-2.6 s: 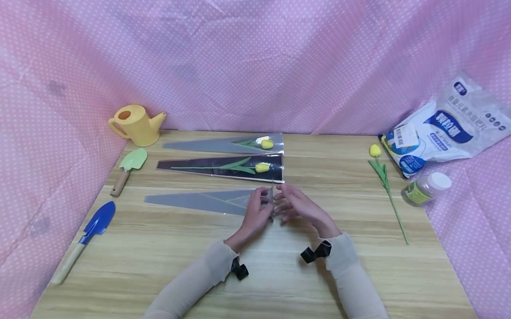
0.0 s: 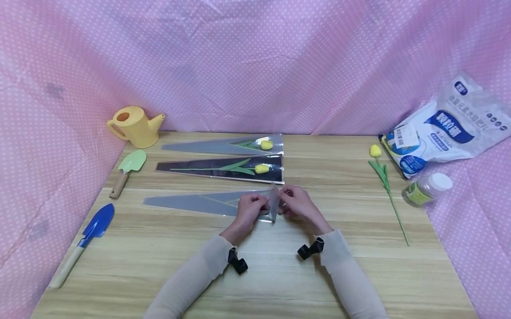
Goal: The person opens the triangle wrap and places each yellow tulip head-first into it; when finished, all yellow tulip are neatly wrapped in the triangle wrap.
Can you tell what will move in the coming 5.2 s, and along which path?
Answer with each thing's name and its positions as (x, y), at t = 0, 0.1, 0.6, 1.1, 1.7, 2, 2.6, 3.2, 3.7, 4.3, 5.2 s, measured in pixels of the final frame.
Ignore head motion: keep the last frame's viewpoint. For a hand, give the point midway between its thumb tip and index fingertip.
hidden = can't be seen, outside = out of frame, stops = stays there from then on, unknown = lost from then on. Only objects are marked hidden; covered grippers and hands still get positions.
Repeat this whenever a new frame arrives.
right hand: (276, 196) (277, 198) (284, 201) (287, 203) (293, 195) (327, 180) (375, 179) (393, 188) (392, 198) (393, 198) (384, 204)

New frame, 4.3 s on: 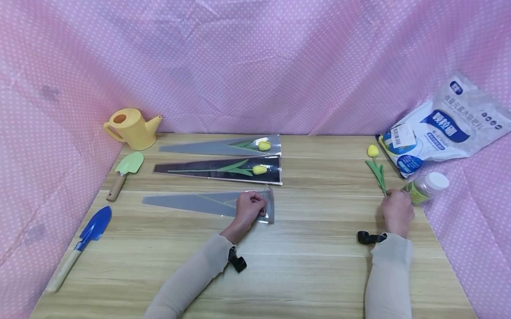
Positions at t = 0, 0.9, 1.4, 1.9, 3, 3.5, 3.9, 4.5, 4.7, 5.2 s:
yellow tulip with green stem: (385, 191) (377, 192) (366, 185) (360, 179) (354, 173) (351, 172) (348, 173) (339, 174) (336, 178) (329, 182)
right hand: (390, 197) (381, 204) (365, 194) (357, 185) (348, 176) (344, 175) (339, 174) (328, 175) (325, 179) (318, 182)

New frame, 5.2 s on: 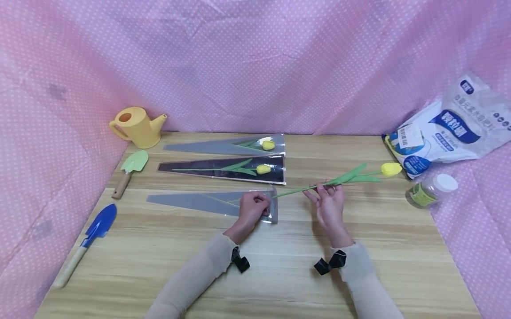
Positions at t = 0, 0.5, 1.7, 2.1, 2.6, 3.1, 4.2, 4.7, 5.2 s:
yellow tulip with green stem: (334, 183) (337, 182) (317, 187) (313, 187) (302, 188) (290, 191) (280, 194) stops
left hand: (267, 204) (267, 202) (274, 193) (274, 193) (276, 194) (275, 194) (276, 195) stops
right hand: (322, 183) (326, 182) (311, 183) (315, 182) (306, 185) (302, 188) (302, 190) (297, 192) (298, 192)

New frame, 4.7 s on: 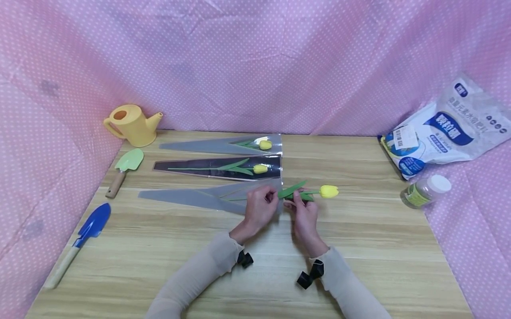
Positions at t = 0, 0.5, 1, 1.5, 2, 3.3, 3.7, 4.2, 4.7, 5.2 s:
grey triangular flower wrap: (216, 198) (219, 195) (218, 195) (215, 198) (214, 198) (214, 199) (214, 199) (216, 199) (217, 199) (230, 196)
yellow tulip with green stem: (276, 196) (277, 195) (273, 195) (270, 195) (268, 195) (265, 197) (262, 197) (262, 197) (262, 197) (270, 193)

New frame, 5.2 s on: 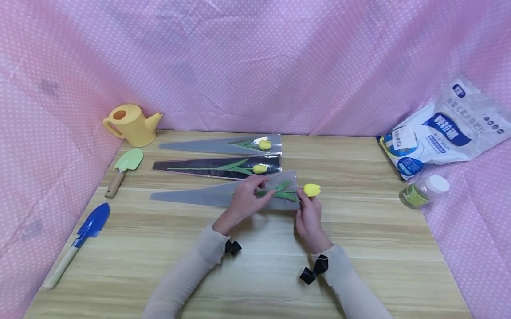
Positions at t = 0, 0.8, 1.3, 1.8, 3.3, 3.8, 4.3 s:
grey triangular flower wrap: (230, 196) (242, 190) (241, 190) (241, 190) (236, 188) (236, 188) (232, 189)
yellow tulip with green stem: (270, 193) (278, 187) (279, 186) (276, 186) (251, 187) (243, 187) (235, 189)
left hand: (271, 188) (226, 190) (227, 191) (225, 188) (225, 189) stops
right hand: (299, 188) (312, 183) (313, 183) (311, 182) (309, 180) (304, 181) (300, 181)

